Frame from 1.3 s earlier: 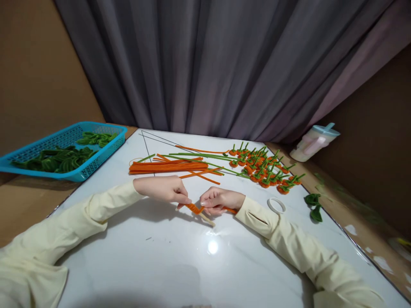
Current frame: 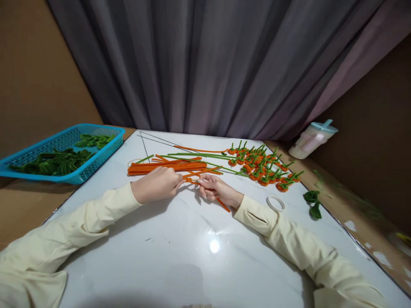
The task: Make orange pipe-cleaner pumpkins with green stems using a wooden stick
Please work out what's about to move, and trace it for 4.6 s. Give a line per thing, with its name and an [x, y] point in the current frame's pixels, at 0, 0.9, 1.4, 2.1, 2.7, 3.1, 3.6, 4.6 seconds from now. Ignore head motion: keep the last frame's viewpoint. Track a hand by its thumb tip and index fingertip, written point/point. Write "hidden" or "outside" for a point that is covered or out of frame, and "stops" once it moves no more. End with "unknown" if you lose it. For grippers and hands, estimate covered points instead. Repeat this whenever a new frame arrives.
orange pipe cleaner: [191, 181] [199, 172] [198, 175] [193, 181] [193, 185] [198, 175] [201, 181] [200, 178]
wooden stick: [197, 182] [206, 170] [206, 172] [199, 181] [203, 186] [207, 172] [204, 181] [209, 177]
left hand: [184, 181]/[175, 188] [194, 172]/[185, 182] [191, 178]/[189, 184] [186, 182]/[179, 190] [186, 180]/[180, 189] [193, 175]/[188, 184] [196, 182]/[192, 192] [194, 178]/[189, 188]
right hand: [199, 182]/[203, 182] [205, 175]/[211, 176] [202, 178]/[207, 180] [202, 178]/[210, 177] [201, 184]/[210, 181] [205, 173]/[214, 176] [219, 191]/[215, 185] [206, 182]/[210, 181]

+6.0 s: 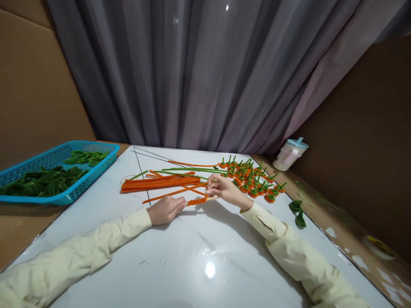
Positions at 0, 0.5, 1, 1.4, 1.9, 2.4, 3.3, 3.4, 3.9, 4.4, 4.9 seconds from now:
orange pipe cleaner: [197, 202] [193, 190] [193, 191] [195, 194] [197, 199] [198, 204] [192, 191] [192, 191] [192, 196] [193, 199] [195, 202]
wooden stick: [205, 200] [202, 187] [200, 187] [198, 193] [204, 197] [207, 203] [199, 188] [198, 188] [194, 195] [196, 198] [198, 202]
left hand: [185, 203]/[180, 212] [183, 194]/[182, 199] [184, 197]/[181, 202] [186, 199]/[184, 202] [186, 205]/[180, 209] [186, 208]/[179, 213] [185, 198]/[179, 201] [185, 198]/[180, 202] [186, 201]/[179, 204] [186, 204]/[179, 207] [187, 206]/[179, 209]
right hand: [206, 192]/[210, 188] [202, 191]/[204, 189] [201, 193]/[199, 195] [210, 197]/[207, 202] [210, 189]/[206, 194] [205, 197]/[207, 197] [206, 195]/[202, 197] [206, 194]/[202, 196] [203, 195]/[200, 197] [204, 190]/[205, 195] [200, 195]/[205, 195]

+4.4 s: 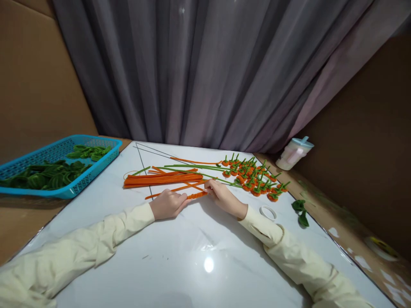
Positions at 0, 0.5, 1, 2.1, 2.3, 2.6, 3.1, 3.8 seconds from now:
orange pipe cleaner: [196, 196] [198, 199] [196, 198] [197, 205] stops
wooden stick: [198, 195] [201, 199] [198, 198] [201, 206] stops
right hand: [207, 188]/[208, 193] [203, 192]/[207, 192] [201, 192]/[210, 200] [202, 202]/[209, 205] [203, 203]/[206, 204] [205, 207]/[202, 203] [203, 201]/[201, 200] [205, 201]/[201, 200]

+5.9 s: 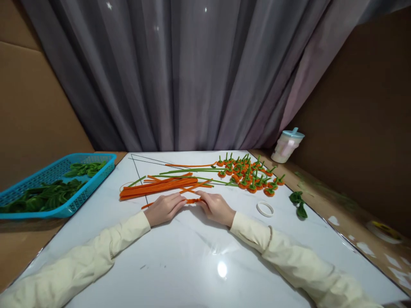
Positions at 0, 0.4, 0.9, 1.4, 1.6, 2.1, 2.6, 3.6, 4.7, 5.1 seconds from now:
orange pipe cleaner: [191, 201] [190, 200] [189, 201] [196, 204] [197, 204] [200, 202] [213, 200] [212, 209] [214, 210] [213, 208]
wooden stick: [193, 201] [192, 200] [191, 201] [203, 202] [204, 201] [210, 196] [220, 196] [216, 208] [217, 210] [218, 205]
white tape roll: [265, 209] [265, 209] [265, 209] [265, 209] [265, 209] [264, 209] [237, 200] [224, 204] stops
left hand: [183, 203]/[186, 203] [182, 203]/[185, 203] [183, 205]/[184, 206] [194, 203]/[191, 212] [195, 203]/[194, 212] [200, 207]/[205, 197] [210, 206]/[215, 199] [207, 210]/[217, 208] [212, 212]/[217, 210] [209, 209]/[217, 206]
right hand: [198, 202]/[194, 195] [199, 200]/[194, 193] [196, 199]/[197, 192] [203, 209]/[200, 195] [246, 196]/[246, 192] [269, 218]/[254, 204] [239, 196]/[238, 193] [224, 212]/[224, 206] [221, 215]/[217, 198] [221, 212]/[221, 194]

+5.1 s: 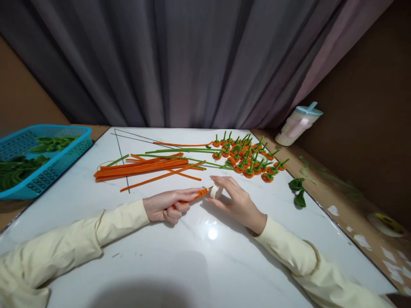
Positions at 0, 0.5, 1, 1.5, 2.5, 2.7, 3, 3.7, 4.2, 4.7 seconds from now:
wooden stick: [207, 191] [205, 193] [205, 195] [204, 197] stops
white tape roll: [216, 192] [214, 192] [213, 192] [211, 193] [215, 193] [215, 194] [214, 193] [217, 192] [214, 195] [208, 198]
right hand: [210, 199]/[211, 180] [210, 200]/[208, 185] [209, 199]/[208, 181] [209, 201]/[205, 179] [211, 201]/[209, 179] [210, 201]/[207, 179] [210, 201]/[205, 180] [212, 199]/[207, 180] [209, 203]/[206, 181] [208, 207]/[202, 189]

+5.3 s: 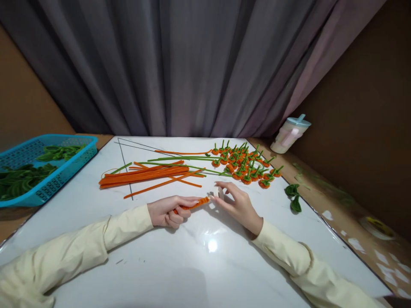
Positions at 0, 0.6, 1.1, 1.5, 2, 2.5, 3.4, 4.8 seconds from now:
orange pipe cleaner: [198, 203] [199, 203] [201, 209] [203, 208] [194, 207] [187, 173] [178, 167] [177, 167]
wooden stick: [207, 199] [204, 201] [204, 207] [206, 207] [201, 208] [191, 180] [178, 183] [181, 177]
white tape roll: [222, 193] [229, 191] [234, 189] stops
left hand: [196, 202]/[203, 202] [197, 203]/[194, 208] [200, 208]/[206, 218] [201, 208]/[208, 220] [200, 197]/[200, 210] [186, 150]/[193, 158] [187, 146]/[188, 160] [183, 147]/[187, 159]
right hand: [215, 197]/[216, 185] [214, 201]/[208, 196] [212, 206]/[209, 208] [208, 207]/[207, 206] [210, 210]/[214, 213] [191, 184]/[194, 198] [175, 174]/[167, 183] [174, 173]/[171, 188]

